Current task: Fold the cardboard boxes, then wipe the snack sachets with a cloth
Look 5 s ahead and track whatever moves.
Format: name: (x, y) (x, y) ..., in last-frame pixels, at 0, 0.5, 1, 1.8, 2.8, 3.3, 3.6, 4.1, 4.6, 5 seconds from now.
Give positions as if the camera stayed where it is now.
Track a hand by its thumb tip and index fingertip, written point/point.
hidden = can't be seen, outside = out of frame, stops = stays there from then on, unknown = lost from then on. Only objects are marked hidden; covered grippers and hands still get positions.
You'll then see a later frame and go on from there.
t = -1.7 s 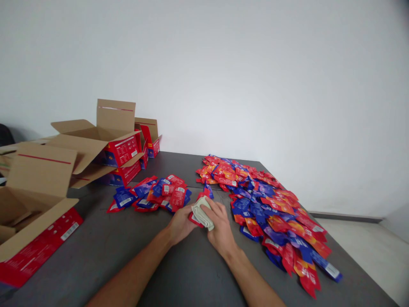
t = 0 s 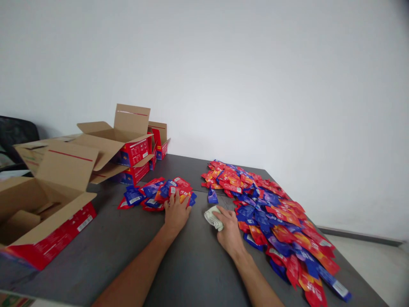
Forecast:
off-white cloth: (213, 218) (220, 215) (225, 213) (208, 219) (217, 216) (213, 217) (210, 219) (212, 219) (220, 215) (249, 213)
blue snack sachet: (212, 197) (212, 197) (217, 200) hidden (206, 207) (207, 217) (205, 214) (170, 188) (172, 192) (172, 192)
left hand: (189, 205)/(189, 196) (199, 207)/(201, 196) (214, 209)/(215, 203) unknown
right hand: (224, 230)/(212, 214) (230, 227)/(221, 210) (234, 225)/(225, 209) (219, 228)/(205, 212) (225, 225)/(214, 209) (224, 230)/(210, 212) (221, 231)/(207, 213) (223, 232)/(210, 215) (231, 230)/(220, 212) (258, 228)/(249, 209)

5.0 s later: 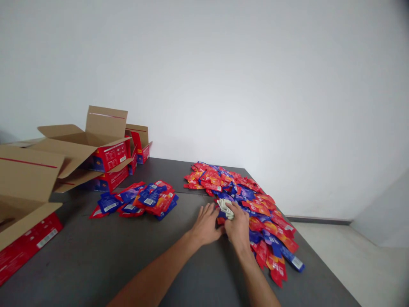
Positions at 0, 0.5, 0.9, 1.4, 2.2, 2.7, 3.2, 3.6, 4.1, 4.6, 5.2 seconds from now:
off-white cloth: (225, 208) (234, 214) (221, 212) (201, 202) (196, 206) (190, 206) (177, 219) (195, 204) (185, 210) (189, 208) (199, 208)
blue snack sachet: hidden (220, 208) (204, 205) (184, 205) (178, 201) (172, 208) (170, 206) (169, 204) (170, 204) (170, 210) (159, 188)
red snack sachet: hidden hidden (215, 228) (195, 232) stops
left hand: (222, 229)/(221, 207) (238, 244)/(239, 218) (219, 239)/(221, 217) (195, 216)/(197, 219) (179, 207)/(182, 203) (183, 210)/(187, 200) unknown
right hand: (232, 221)/(225, 204) (240, 225)/(234, 211) (229, 225)/(222, 210) (209, 212)/(203, 199) (205, 218)/(196, 203) (200, 217)/(190, 200) (189, 228)/(172, 213) (203, 218)/(195, 199) (194, 220)/(184, 203) (196, 223)/(183, 204) (206, 219)/(198, 205)

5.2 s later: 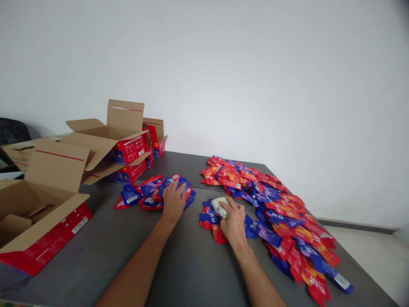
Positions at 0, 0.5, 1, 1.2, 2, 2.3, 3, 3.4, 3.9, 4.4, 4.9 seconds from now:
off-white cloth: (220, 206) (226, 205) (222, 205) (222, 206) (203, 216) (213, 205) (216, 205) (203, 212) (205, 211) (215, 208) (222, 206)
blue snack sachet: (181, 186) (164, 228) stops
blue snack sachet: (210, 206) (210, 206) (207, 203) (208, 206) (205, 200) (204, 215) (204, 208) (205, 203) (205, 207) (185, 188) (165, 208)
blue snack sachet: (210, 217) (210, 217) (210, 217) (210, 217) (210, 217) (210, 217) (210, 217) (210, 217) (210, 217) (210, 217) (213, 208)
left hand: (186, 193)/(188, 184) (219, 222)/(223, 210) (212, 213)/(208, 199) (207, 210)/(207, 201) (198, 192)/(206, 188) (203, 195)/(212, 197) unknown
right hand: (228, 219)/(219, 203) (232, 217)/(226, 201) (230, 217)/(223, 202) (229, 217)/(222, 202) (214, 226)/(197, 210) (221, 221)/(208, 201) (224, 220)/(214, 200) (213, 224)/(199, 205) (215, 227)/(200, 206) (224, 221)/(212, 205) (228, 217)/(222, 203)

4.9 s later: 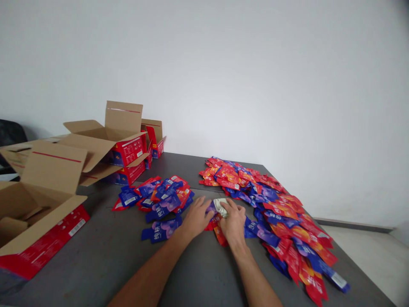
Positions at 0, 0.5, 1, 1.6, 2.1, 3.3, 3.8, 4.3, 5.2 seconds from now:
off-white cloth: (220, 206) (220, 204) (211, 206) (197, 221) (213, 208) hidden (218, 207) (222, 207) (204, 215)
blue snack sachet: (210, 209) (202, 201) (203, 217) (197, 202) (201, 205) (198, 203) (184, 190) (143, 220) (143, 220)
red snack sachet: (211, 223) (211, 223) (211, 223) (211, 223) (211, 223) (211, 223) (211, 223) (211, 223) (203, 207)
left hand: (211, 211)/(212, 201) (202, 200)/(205, 191) (205, 198)/(211, 197) (195, 194)/(201, 191) (202, 208)/(202, 196) (196, 195)/(201, 190) (187, 196)/(187, 184) (191, 201)/(191, 195) (202, 205)/(204, 196)
right hand: (227, 217)/(221, 204) (229, 218)/(219, 200) (219, 221)/(207, 201) (206, 231)/(189, 216) (217, 217)/(210, 202) unknown

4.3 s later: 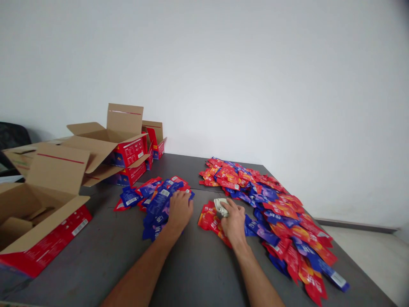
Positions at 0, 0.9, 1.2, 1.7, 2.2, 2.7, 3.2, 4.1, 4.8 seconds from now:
off-white cloth: (221, 206) (204, 214) (215, 206) (212, 208) (214, 207) (200, 217) (205, 213) (216, 209) (219, 208)
red snack sachet: (208, 217) (201, 205) (205, 211) (205, 214) (200, 202) (200, 202) (202, 212) (175, 189) (173, 198)
red snack sachet: (223, 235) (223, 235) (223, 235) (223, 235) (223, 235) (223, 235) (223, 235) (223, 235) (209, 230)
left hand: (191, 200)/(191, 195) (201, 204)/(203, 196) (204, 213)/(211, 198) (200, 222)/(211, 201) (197, 208)/(199, 190) (195, 193)/(205, 197) (202, 199)/(211, 201) (185, 200)/(188, 193) (205, 227)/(206, 213)
right hand: (228, 219)/(221, 203) (216, 223)/(200, 208) (221, 220)/(209, 202) (220, 222)/(208, 203) (216, 212)/(213, 198) (208, 224)/(195, 210) (214, 224)/(200, 211) (226, 221)/(215, 205) (228, 221)/(219, 204)

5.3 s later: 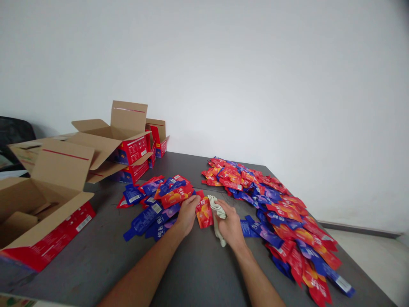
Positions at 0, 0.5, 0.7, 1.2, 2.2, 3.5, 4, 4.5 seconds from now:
off-white cloth: (217, 211) (210, 212) (206, 218) (215, 211) (203, 219) (229, 207) (244, 212) (237, 209)
red snack sachet: (204, 211) (209, 222) (205, 213) (200, 207) (202, 204) (165, 234) stops
blue snack sachet: (249, 229) (249, 229) (249, 229) (249, 229) (249, 229) (249, 229) (253, 231) (240, 227)
left hand: (202, 197)/(202, 200) (204, 198)/(213, 203) (205, 198)/(211, 200) (201, 204)/(197, 194) (200, 196)/(211, 200) (218, 221)/(224, 215) (235, 247)/(242, 231) (223, 221)/(221, 223)
right hand: (220, 214)/(214, 203) (219, 221)/(205, 208) (216, 226)/(201, 216) (219, 217)/(211, 203) (214, 229)/(197, 214) (238, 219)/(228, 204) (257, 223)/(243, 207) (249, 222)/(237, 206)

